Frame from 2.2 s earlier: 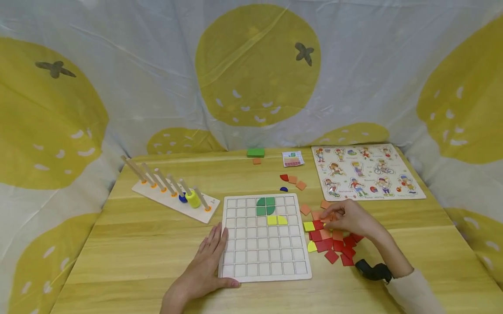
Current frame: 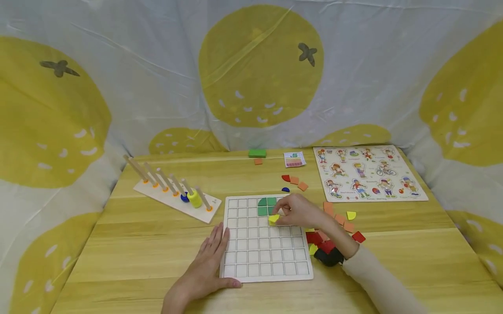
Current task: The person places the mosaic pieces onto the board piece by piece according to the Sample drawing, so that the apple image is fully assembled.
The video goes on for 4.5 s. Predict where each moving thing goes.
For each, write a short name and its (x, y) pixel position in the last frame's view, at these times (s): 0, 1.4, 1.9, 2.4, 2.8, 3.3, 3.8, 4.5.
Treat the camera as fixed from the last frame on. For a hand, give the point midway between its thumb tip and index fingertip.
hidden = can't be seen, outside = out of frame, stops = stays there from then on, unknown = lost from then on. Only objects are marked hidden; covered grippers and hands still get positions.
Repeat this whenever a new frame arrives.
yellow quarter-circle tile: (274, 218) (263, 222) stops
right hand: (269, 222) (258, 223) (274, 211) (299, 209) (308, 218) (339, 214) (343, 217) (338, 216)

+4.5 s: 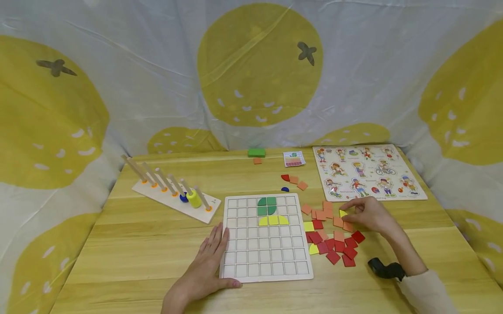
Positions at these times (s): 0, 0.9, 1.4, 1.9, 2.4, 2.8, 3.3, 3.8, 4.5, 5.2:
yellow quarter-circle tile: (343, 214) (329, 209) (255, 218) (252, 221) stops
yellow square tile: (309, 227) (309, 227) (309, 227) (309, 227) (309, 227) (309, 227) (309, 227) (309, 226) (309, 219) (308, 212)
right hand: (338, 215) (322, 213) (249, 222) (245, 223) (245, 224) (267, 206) (291, 193) (304, 222) (306, 222) (304, 215)

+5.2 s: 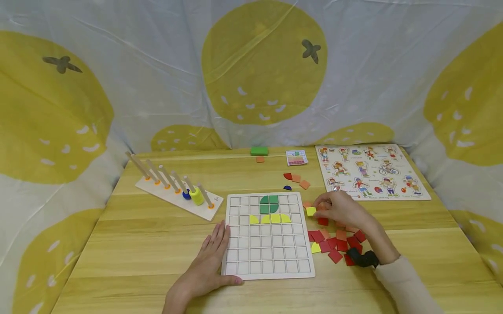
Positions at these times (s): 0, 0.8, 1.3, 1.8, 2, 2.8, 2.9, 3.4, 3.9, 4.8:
yellow square tile: (310, 211) (244, 219) stops
yellow quarter-circle tile: (315, 248) (315, 248) (315, 248) (315, 248) (316, 248) (306, 227) (285, 224) (237, 219) stops
right hand: (306, 214) (240, 222) (242, 219) (305, 238) (310, 250) (303, 229) (283, 226) (234, 221) (231, 222) (261, 209)

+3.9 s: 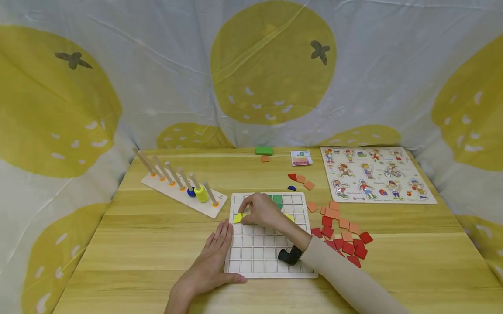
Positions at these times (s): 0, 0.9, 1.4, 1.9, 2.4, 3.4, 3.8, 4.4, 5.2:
orange square tile: (309, 185) (309, 185) (309, 185) (306, 191) (294, 229) stops
orange square tile: (265, 159) (265, 159) (265, 159) (265, 159) (265, 159) (265, 159) (265, 159) (266, 161) (270, 169)
right hand: (235, 220) (265, 208) (307, 189) (303, 195) (291, 231) (281, 190) (262, 165) (265, 166) (269, 172)

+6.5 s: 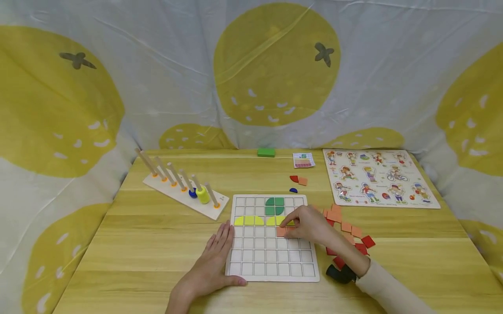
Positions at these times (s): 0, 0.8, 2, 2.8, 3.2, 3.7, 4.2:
orange square tile: (303, 181) (303, 181) (271, 231) stops
orange square tile: (314, 210) (314, 210) (314, 210) (314, 210) (310, 211) (262, 230) (259, 231)
right hand: (277, 233) (300, 184) (267, 232) (311, 212) (303, 214) (257, 232) (255, 232)

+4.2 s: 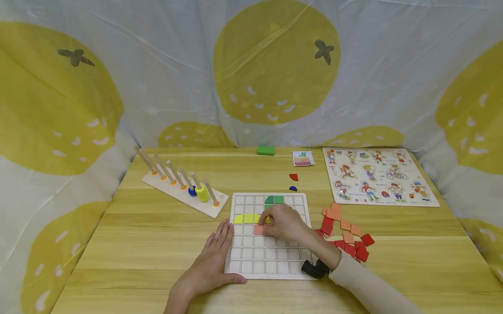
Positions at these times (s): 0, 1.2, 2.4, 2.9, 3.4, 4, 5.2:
orange square tile: (332, 214) (321, 211) (249, 229) stops
right hand: (255, 230) (312, 214) (244, 229) (286, 218) (329, 217) (332, 218) (332, 224)

